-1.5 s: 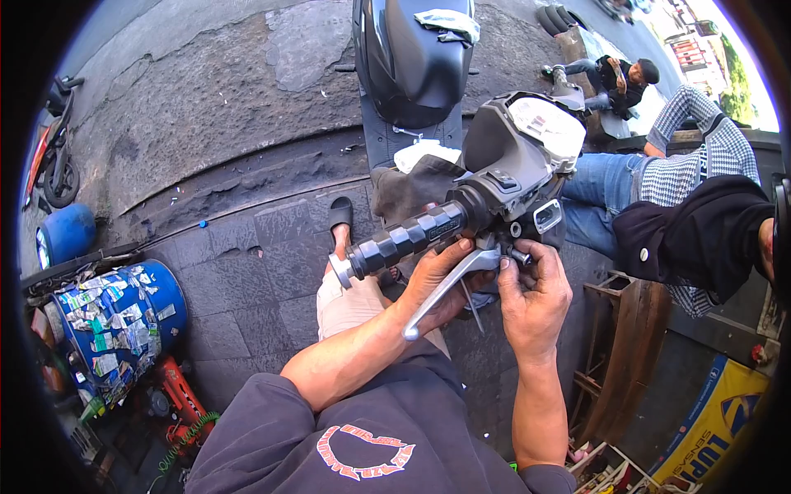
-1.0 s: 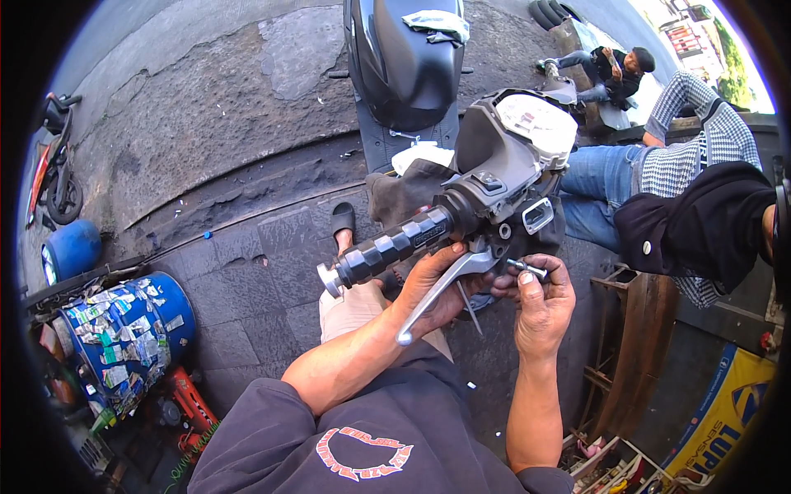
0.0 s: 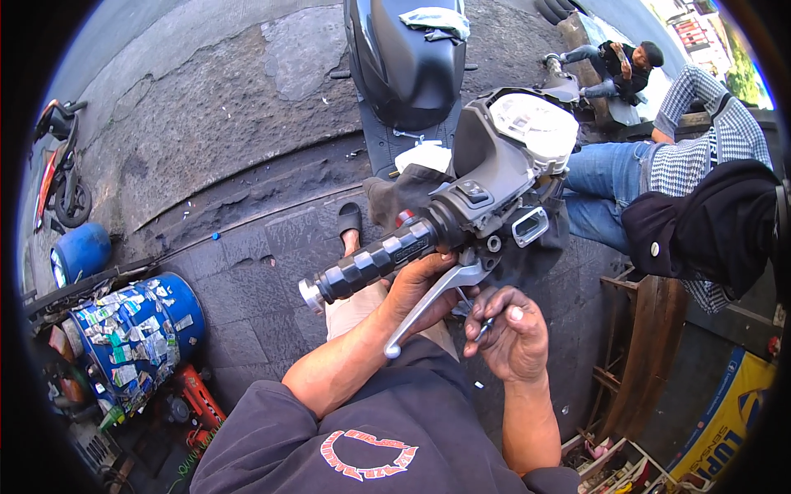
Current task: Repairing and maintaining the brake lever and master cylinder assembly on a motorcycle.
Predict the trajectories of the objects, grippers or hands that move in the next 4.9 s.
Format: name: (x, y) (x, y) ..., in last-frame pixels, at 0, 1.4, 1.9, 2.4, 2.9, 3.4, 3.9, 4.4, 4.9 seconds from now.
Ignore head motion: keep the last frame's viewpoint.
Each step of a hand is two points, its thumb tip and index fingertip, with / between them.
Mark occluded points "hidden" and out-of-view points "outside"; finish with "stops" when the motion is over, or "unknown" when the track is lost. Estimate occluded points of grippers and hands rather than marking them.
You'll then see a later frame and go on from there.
silver brake lever: (435, 290) (446, 308) (444, 307) (487, 356) (510, 343) (508, 320) (482, 270) (364, 275) (363, 205)
red and black screwdriver: (435, 254) (422, 228) (426, 228) (456, 275) (447, 275) (429, 262) (386, 266) (317, 250) (226, 225)
left hand: (443, 255)/(468, 240) (459, 261)/(486, 247) (462, 259)/(492, 244) (461, 257)/(489, 242) (463, 249)/(474, 243) (465, 267)/(463, 259) (411, 266)/(403, 269) (328, 242)/(332, 261) (236, 224)/(232, 233)
right hand: (504, 306)/(487, 306) (444, 296)/(431, 312) (448, 293)/(434, 312) (468, 359)/(464, 370) (500, 341)/(490, 355) (497, 320)/(487, 334) (471, 276)/(468, 286) (350, 288)/(357, 285) (359, 194)/(357, 206)

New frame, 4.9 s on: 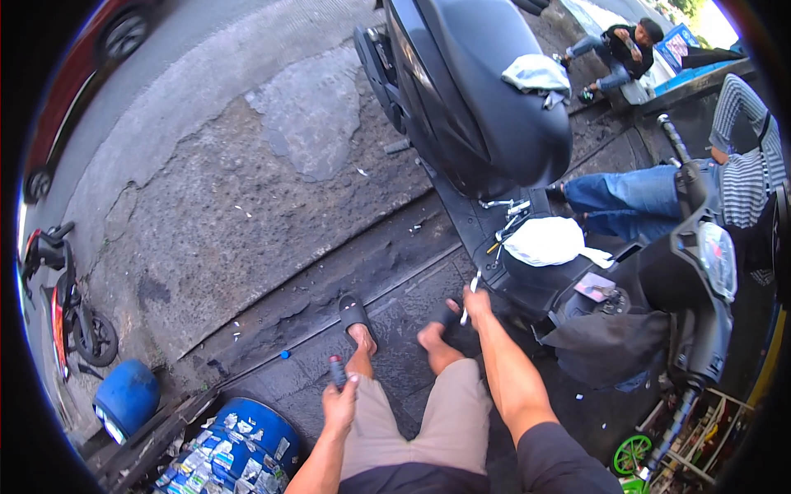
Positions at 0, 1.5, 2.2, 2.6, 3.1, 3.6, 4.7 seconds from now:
red and black screwdriver: (340, 380) (570, 459) (642, 427) (646, 432) stops
left hand: (354, 377)/(351, 386) (726, 344)/(725, 330) (735, 324)/(715, 317) (731, 325)/(721, 319) (723, 332)/(714, 330) (729, 328)/(717, 324) (727, 324)/(718, 326)
right hand: (463, 285)/(462, 296) (548, 479)/(571, 456) (631, 453)/(638, 426) (634, 455)/(649, 428) (643, 457)/(645, 433) (646, 456)/(650, 427) (644, 455)/(643, 429)

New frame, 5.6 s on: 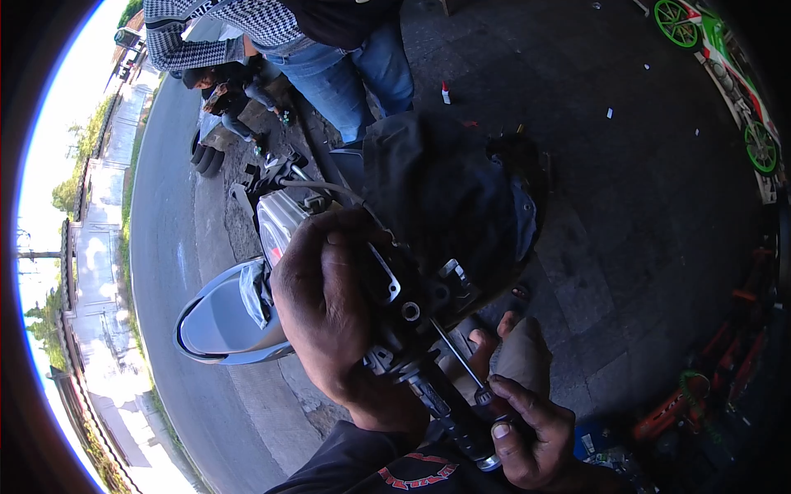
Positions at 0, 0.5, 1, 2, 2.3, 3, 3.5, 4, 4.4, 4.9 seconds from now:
left hand: (342, 243)/(354, 222) (359, 246)/(372, 221) (335, 225)/(360, 214) (339, 230)/(364, 218) (336, 223)/(359, 214) (344, 247)/(373, 232) (334, 229)/(363, 217) (377, 285)/(361, 238) (358, 235)/(367, 218) (342, 231)/(372, 222)

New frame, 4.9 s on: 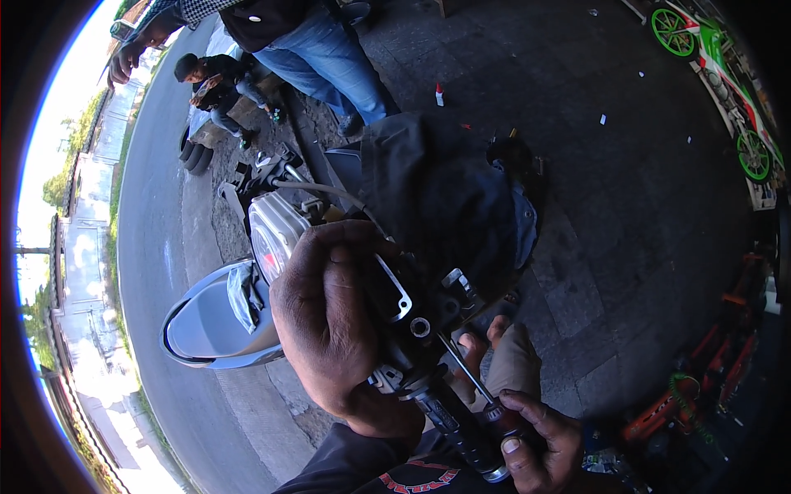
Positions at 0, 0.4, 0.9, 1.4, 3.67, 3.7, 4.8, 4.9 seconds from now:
red and black screwdriver: (493, 409) (491, 404) (493, 412) (493, 403) (502, 411) (503, 413) (550, 365) (526, 362)
left hand: (347, 240)/(377, 231) (351, 246)/(381, 233) (344, 249)/(374, 234) (353, 255)/(381, 237) (338, 243)/(368, 229) (336, 242)/(366, 229) (407, 337)/(397, 327) (430, 350)/(427, 344)
right hand: (511, 439)/(507, 393) (512, 440)/(506, 396) (511, 439)/(506, 393) (517, 436)/(509, 391) (509, 433)/(504, 385) (509, 433)/(505, 383) (575, 360)/(570, 344) (548, 358)/(544, 347)

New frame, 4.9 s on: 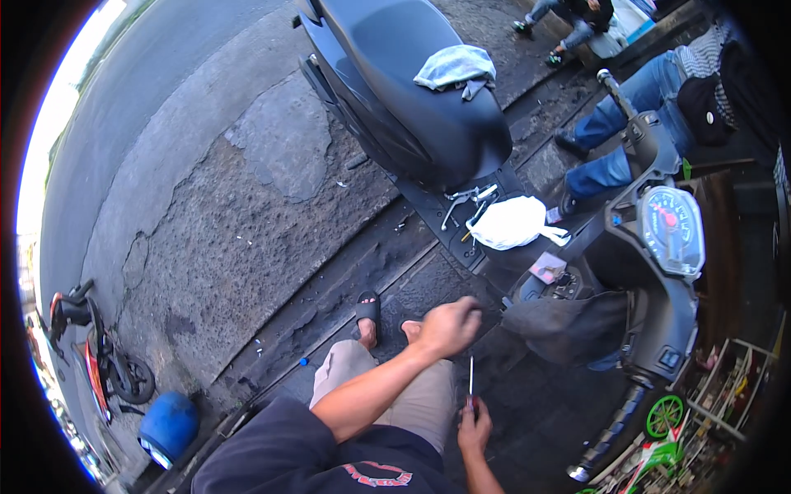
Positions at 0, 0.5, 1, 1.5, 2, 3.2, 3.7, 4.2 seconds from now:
red and black screwdriver: (471, 396) (460, 227) (464, 209) (464, 209) (464, 209) hidden hidden hidden
small yellow and black pick tool: (470, 231) (470, 231) (474, 234) (468, 248) (421, 379) (639, 387) (639, 369) (637, 366)
left hand: (476, 315)/(474, 306) (292, 384)/(289, 386) (313, 392)/(313, 396) (315, 375)/(316, 379) (435, 333)/(432, 345) unknown
right hand: (466, 409)/(470, 399) (452, 231)/(468, 230) (468, 237)/(477, 235) (461, 255)/(463, 259) (407, 374)/(422, 363) (624, 370)/(625, 352) (631, 350)/(613, 337) (630, 347)/(610, 337)

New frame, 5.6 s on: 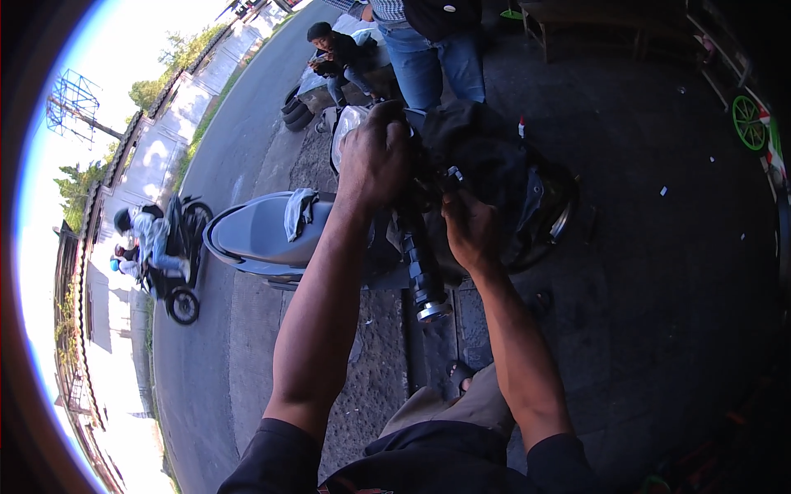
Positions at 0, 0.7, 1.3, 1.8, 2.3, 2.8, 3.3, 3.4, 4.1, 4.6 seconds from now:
small yellow and black pick tool: (446, 193) hidden hidden hidden (504, 314) (511, 330) (501, 336) (501, 335) (485, 340) (485, 340)
left hand: (394, 122)/(395, 107) (397, 120)/(399, 107) (394, 118)/(395, 102) (396, 120)/(398, 109) (394, 125)/(397, 108) (396, 153)/(398, 117) (401, 149)/(395, 109) (393, 137)/(392, 105) (459, 336)/(459, 339) (462, 340)/(466, 342)
right hand: (445, 193)/(446, 208) (436, 184)/(448, 191) (432, 181)/(434, 175) (431, 189)/(437, 183) (486, 314)/(491, 320) (501, 336)/(509, 335) (495, 340)/(504, 343) (494, 340)/(503, 341) (470, 339)/(468, 341) (469, 342)/(465, 341)

